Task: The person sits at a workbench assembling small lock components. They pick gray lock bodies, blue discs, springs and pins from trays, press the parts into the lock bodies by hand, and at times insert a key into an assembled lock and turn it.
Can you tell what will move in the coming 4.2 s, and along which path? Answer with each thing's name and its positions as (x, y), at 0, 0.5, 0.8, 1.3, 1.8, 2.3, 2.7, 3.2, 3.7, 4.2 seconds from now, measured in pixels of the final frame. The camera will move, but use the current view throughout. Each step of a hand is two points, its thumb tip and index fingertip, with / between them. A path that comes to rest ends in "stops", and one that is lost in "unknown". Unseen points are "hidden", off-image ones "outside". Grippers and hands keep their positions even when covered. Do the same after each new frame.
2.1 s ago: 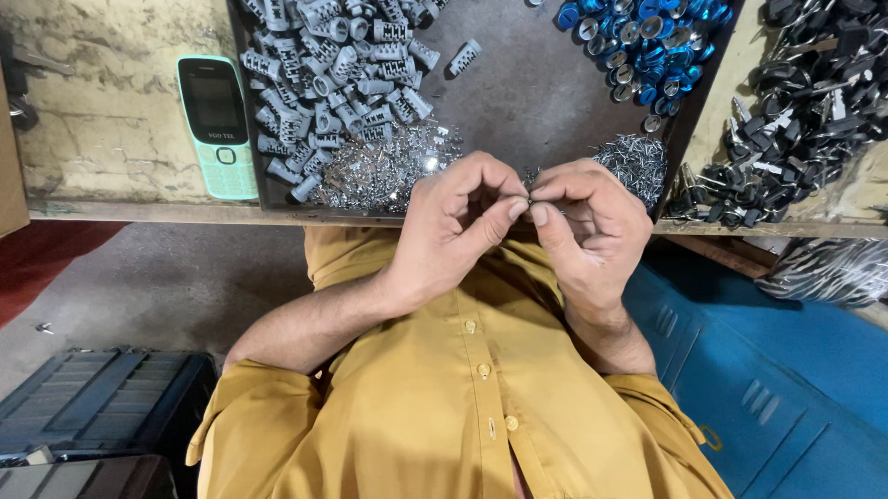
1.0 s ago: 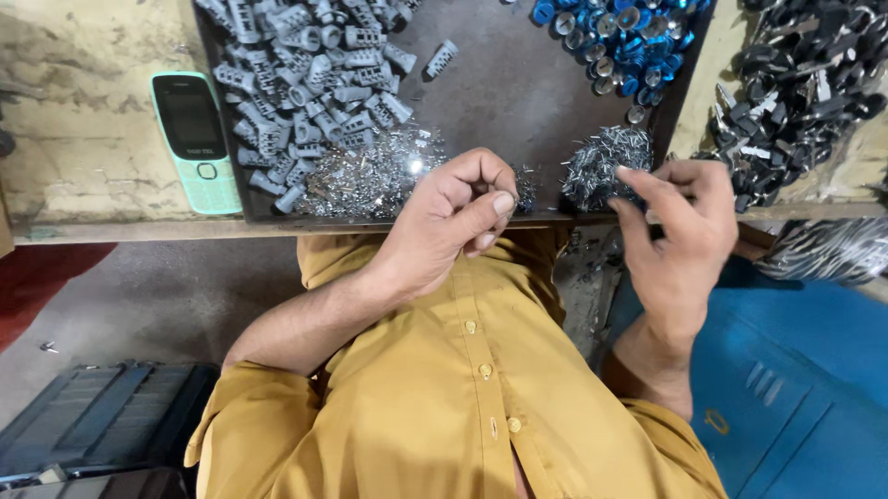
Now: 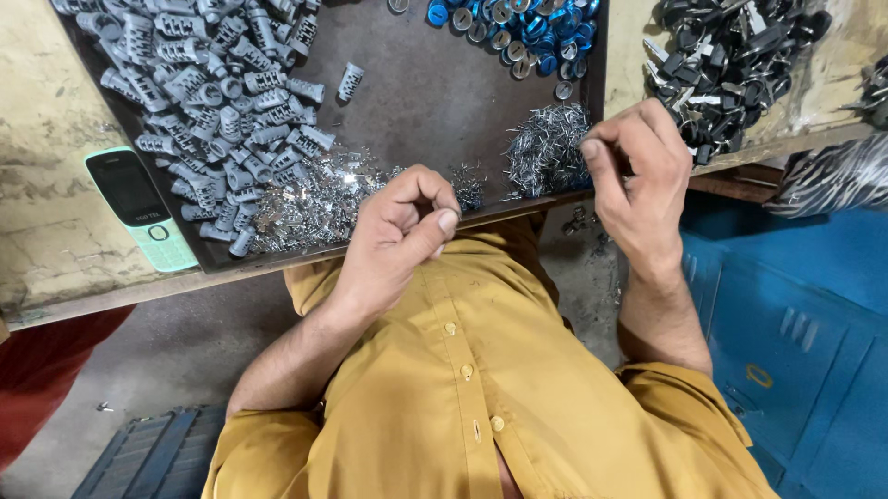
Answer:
gray lock body: (350, 80) (350, 80) (350, 80) (350, 80) (350, 80) (408, 138) (449, 179) (455, 203) (457, 203) (390, 177)
tiny metal lock part: (457, 218) (481, 201) (480, 203) (482, 202) (432, 198) (422, 194) (413, 191) hidden hidden hidden
left hand: (453, 216)/(447, 217) (465, 196)/(469, 202) (464, 198)/(469, 205) (472, 204)/(469, 204) (426, 197)/(422, 200) (366, 206)/(358, 210) (400, 192)/(402, 194) (431, 212)/(414, 216) (437, 205)/(417, 213) (387, 188)/(376, 186)
right hand: (592, 140)/(599, 145) (480, 204)/(498, 197) (479, 202)/(498, 193) (478, 203)/(499, 193) (455, 175)/(464, 161) (385, 50)/(342, 11) (446, 184)/(449, 159) (445, 198)/(444, 185) (451, 194)/(457, 183) (431, 142)/(429, 118)

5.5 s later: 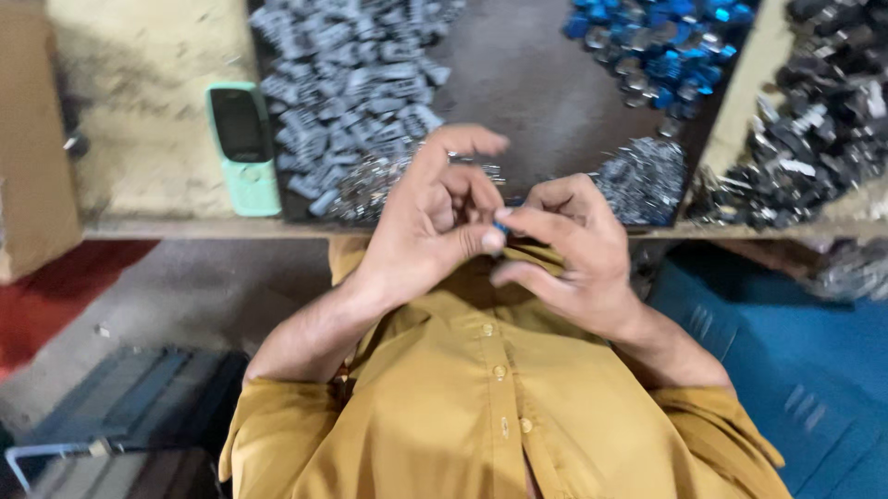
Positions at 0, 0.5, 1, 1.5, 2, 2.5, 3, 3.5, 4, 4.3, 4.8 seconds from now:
gray lock body: (495, 230) hidden hidden hidden hidden hidden hidden hidden (497, 192) (514, 208) (498, 195)
blue disc cap: (501, 226) (504, 209) (526, 211) (524, 206) (531, 203) (528, 206) (530, 199) (527, 209) (507, 191) (527, 211) (515, 200)
black-headed keys on a ring: hidden hidden (770, 160) (809, 172) (645, 205) (576, 220) (557, 200) (549, 209) (574, 228) (573, 221) (545, 203)
left hand: (497, 236)/(495, 166) (518, 215)/(522, 195) (547, 219)/(549, 200) (541, 213)/(544, 197) (532, 206)/(546, 193) (518, 203)/(545, 187) (520, 211)/(531, 180) (517, 223)/(518, 199) (489, 185)/(510, 177) (506, 205)/(529, 205) (505, 198)/(512, 189)
right hand: (498, 270)/(510, 215) (711, 200)/(753, 167) (796, 162)/(822, 155) (842, 182)/(863, 177) (661, 211)/(680, 193) (575, 228)/(591, 209) (550, 215)/(579, 196) (553, 199)/(540, 160) (523, 244)/(534, 181) (505, 227)/(533, 189) (551, 207)/(559, 162)

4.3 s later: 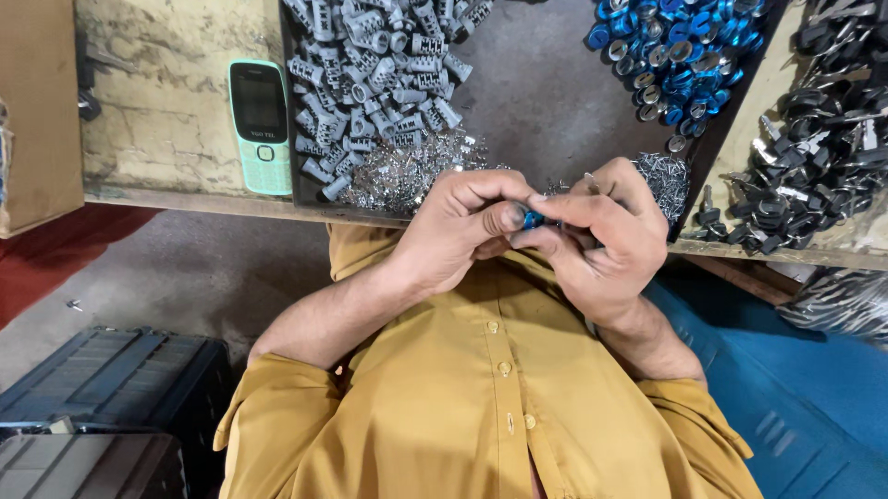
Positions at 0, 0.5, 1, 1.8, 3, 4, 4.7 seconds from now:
gray lock body: (519, 215) (504, 201) (502, 197) (511, 68) stops
blue disc cap: (531, 219) (519, 208) (522, 158) (528, 69) stops
black-headed keys on a ring: (576, 233) (549, 213) (530, 195) (575, 67) stops
tiny metal lock part: hidden hidden hidden (494, 234) (540, 210) hidden hidden
left hand: (514, 211)/(536, 213) (513, 204)/(520, 195) (507, 224)/(508, 168) (480, 236)/(477, 225) (531, 215)/(526, 213) (534, 211)/(525, 215) (524, 224)/(516, 225)
right hand: (510, 232)/(542, 197) (558, 216)/(568, 173) (525, 194)/(508, 136) (501, 228)/(507, 226) (542, 209)/(557, 201) (595, 204)/(611, 182) (695, 207)/(697, 220)

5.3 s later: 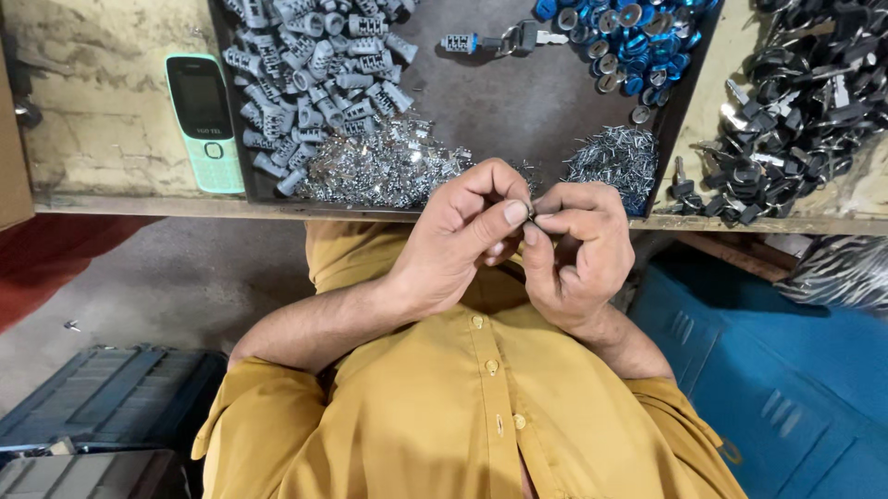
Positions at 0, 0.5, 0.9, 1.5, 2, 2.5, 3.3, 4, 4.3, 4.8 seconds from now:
gray lock body: hidden hidden hidden hidden (481, 177) (499, 213) (499, 221) (495, 199) (462, 177) (439, 188)
tiny metal lock part: (533, 215) (520, 209) (522, 203) (486, 193) (450, 183) (484, 207) hidden hidden hidden hidden
left hand: (519, 202)/(516, 214) (512, 205)/(507, 209) (514, 204)/(503, 203) (425, 187)/(416, 193) (436, 182)/(437, 186) (476, 209)/(469, 212) (488, 216)/(463, 218) (468, 220)/(484, 200) (461, 184)/(456, 178) (433, 194)/(437, 178)
right hand: (526, 215)/(550, 214) (518, 211)/(538, 212) (519, 206)/(541, 201) (419, 23)/(418, 10) (476, 186)/(477, 153) (492, 206)/(504, 189) (508, 213)/(505, 198) (485, 199)/(510, 183) (500, 164)/(508, 133) (576, 26)/(580, 14)

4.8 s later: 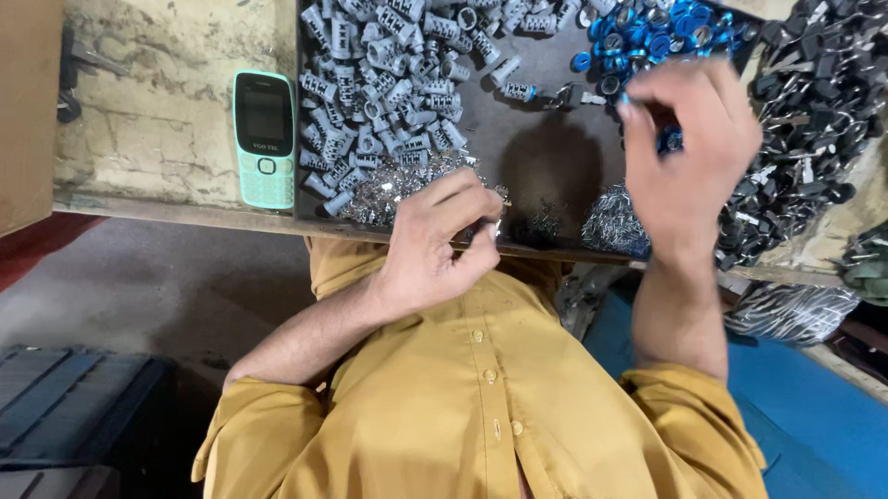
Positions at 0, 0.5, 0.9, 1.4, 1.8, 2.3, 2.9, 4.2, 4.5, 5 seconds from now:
gray lock body: (516, 91) (516, 91) (516, 91) (516, 91) (516, 91) (506, 256) hidden hidden hidden hidden
black-headed keys on a ring: (570, 97) (570, 97) (570, 97) (570, 97) (570, 97) (550, 228) (543, 255) (564, 273) (567, 279) (553, 252)
gray lock body: (493, 226) (535, 241) (515, 241) (521, 233) (492, 212) (487, 218) hidden (521, 255) (526, 264) (511, 244)
blue disc cap: (624, 100) (542, 236) (522, 237) (511, 220) (502, 207) (499, 218) hidden (531, 257) (536, 265) (523, 252)
left hand: (485, 231)/(492, 217) (531, 256)/(526, 244) (519, 248)/(517, 186) (526, 242)/(530, 231) (500, 215)/(506, 200) (497, 226)/(501, 207) (504, 267)/(525, 247) (512, 247)/(530, 249) (522, 257)/(531, 256) (519, 250)/(525, 238)
right hand: (627, 103)/(636, 95) (544, 250)/(557, 224) (510, 292)/(536, 232) (523, 237)/(540, 226) (554, 177)/(592, 117) (544, 222)/(560, 206) (539, 258)/(563, 223) (505, 270)/(545, 245) (506, 282)/(550, 252) (558, 265)/(557, 228)

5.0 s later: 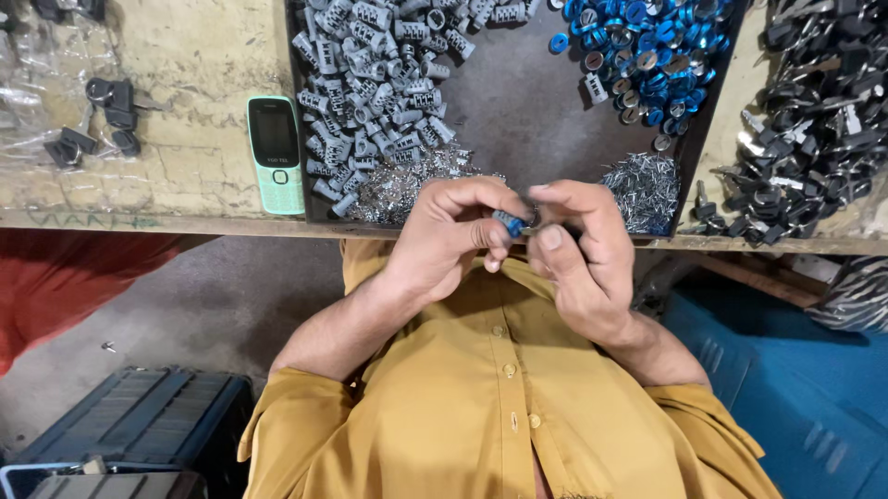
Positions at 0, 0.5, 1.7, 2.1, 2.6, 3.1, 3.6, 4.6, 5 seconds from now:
black-headed keys on a ring: (552, 226) (539, 258) hidden hidden hidden hidden hidden hidden hidden
gray lock body: (502, 219) (510, 253) hidden hidden hidden hidden hidden hidden hidden
blue disc cap: (515, 226) (523, 253) hidden hidden hidden hidden hidden hidden hidden
left hand: (509, 223)/(517, 212) (517, 256)/(522, 236) (452, 184)/(447, 178) (458, 180)/(458, 176) (463, 179)/(462, 173) (508, 262)/(508, 253) (496, 233)/(492, 227) (493, 215)/(484, 211) (491, 219)/(478, 214)
right hand: (554, 236)/(549, 198) (505, 277)/(515, 183) (478, 195)/(468, 174) (488, 184)/(472, 169) (486, 188)/(475, 173) (510, 259)/(524, 250) (562, 215)/(575, 196) (615, 157)/(621, 143) (618, 137)/(624, 129)

